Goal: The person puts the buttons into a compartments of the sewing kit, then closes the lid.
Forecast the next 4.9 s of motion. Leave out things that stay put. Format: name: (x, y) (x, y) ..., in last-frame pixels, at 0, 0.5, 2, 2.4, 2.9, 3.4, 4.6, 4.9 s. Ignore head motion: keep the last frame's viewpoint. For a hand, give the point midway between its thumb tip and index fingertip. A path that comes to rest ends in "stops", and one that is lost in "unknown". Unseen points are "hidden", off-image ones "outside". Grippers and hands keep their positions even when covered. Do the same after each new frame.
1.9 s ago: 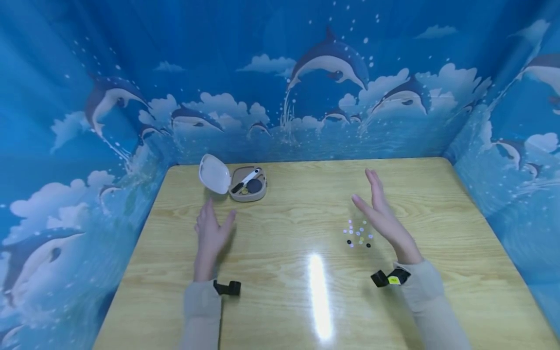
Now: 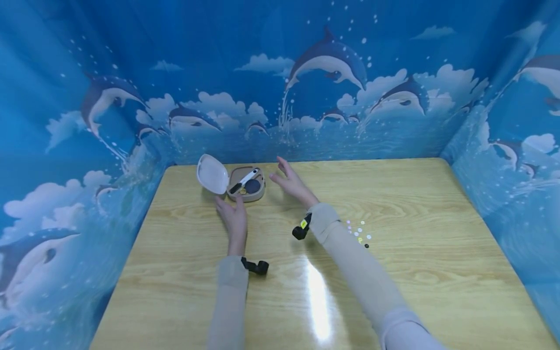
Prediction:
beige sewing kit case with white hinged lid: (244, 182) (244, 183) (250, 186) (257, 191) (263, 195) (269, 199) (283, 212) (287, 214)
left hand: (224, 195) (228, 190) (236, 190) (241, 191) (248, 195) (253, 198) (265, 202) (269, 203)
right hand: (273, 164) (263, 176) (264, 186) (273, 192) (283, 192) (288, 197) (304, 218) (306, 222)

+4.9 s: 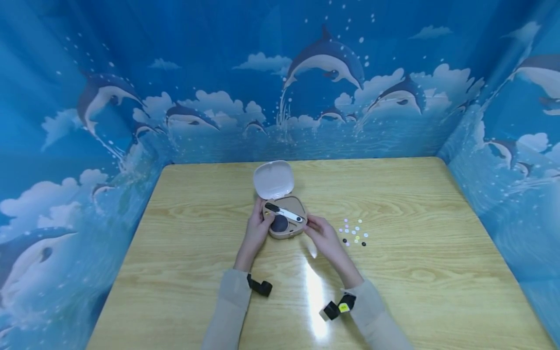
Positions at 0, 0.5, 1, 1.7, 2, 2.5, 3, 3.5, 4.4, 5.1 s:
beige sewing kit case with white hinged lid: (284, 213) (288, 215) (290, 217) (290, 218) (292, 219) (295, 223) stops
left hand: (267, 202) (271, 205) (272, 207) (280, 219) (282, 224) (284, 228) stops
right hand: (304, 220) (308, 223) (310, 225) (309, 220) (311, 223) (314, 230) (325, 226) (351, 209) (354, 211) (346, 219)

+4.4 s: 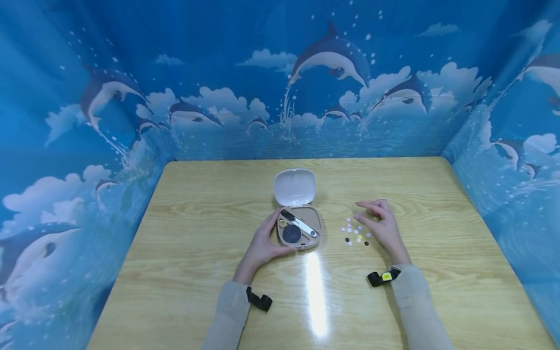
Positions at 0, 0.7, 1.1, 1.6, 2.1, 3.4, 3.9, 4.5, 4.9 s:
small pink button: (348, 219) (348, 219) (348, 219) (349, 219) (349, 219) (348, 219) (348, 216) (340, 208) (327, 207)
right hand: (357, 210) (349, 218) (350, 219) (349, 219) (349, 219) (349, 219) (350, 215) (341, 208) (329, 207)

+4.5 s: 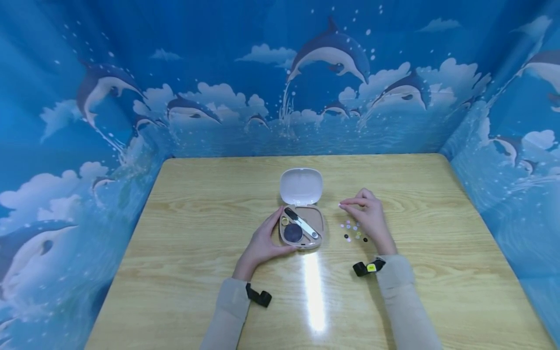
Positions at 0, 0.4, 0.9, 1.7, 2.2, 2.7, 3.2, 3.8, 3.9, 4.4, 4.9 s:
small pink button: (339, 205) (326, 204) (312, 207) (305, 212) stops
right hand: (341, 205) (328, 204) (314, 208) (304, 211) (302, 212) (302, 211) (313, 204) (333, 199) (336, 199) (350, 205) (361, 212)

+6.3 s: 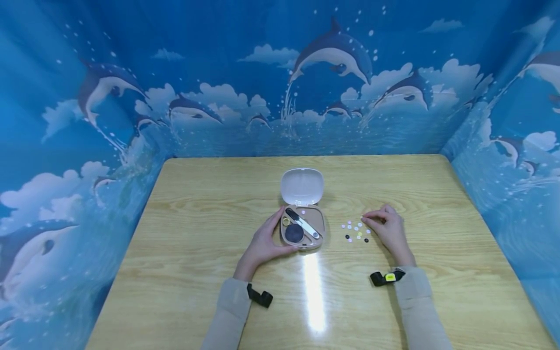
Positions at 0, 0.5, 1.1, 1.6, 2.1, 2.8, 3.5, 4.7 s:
small cream-white button: (363, 218) (363, 217) (363, 217) (361, 215) (359, 209) (345, 205) (320, 206) (309, 212)
right hand: (364, 219) (364, 218) (364, 218) (364, 215) (361, 210) (346, 205) (322, 205) (308, 212)

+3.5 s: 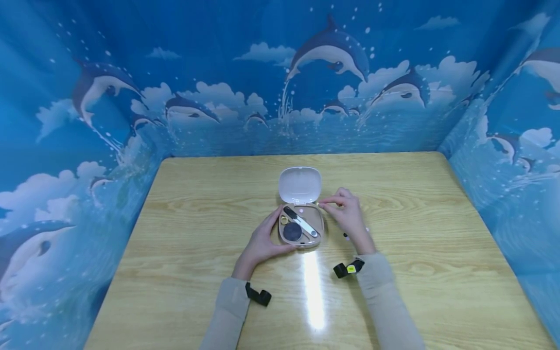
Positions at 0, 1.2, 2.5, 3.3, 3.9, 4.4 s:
small cream-white button: (318, 204) (307, 210) stops
right hand: (320, 204) (306, 210) (318, 205) (341, 204) (353, 211) (355, 218)

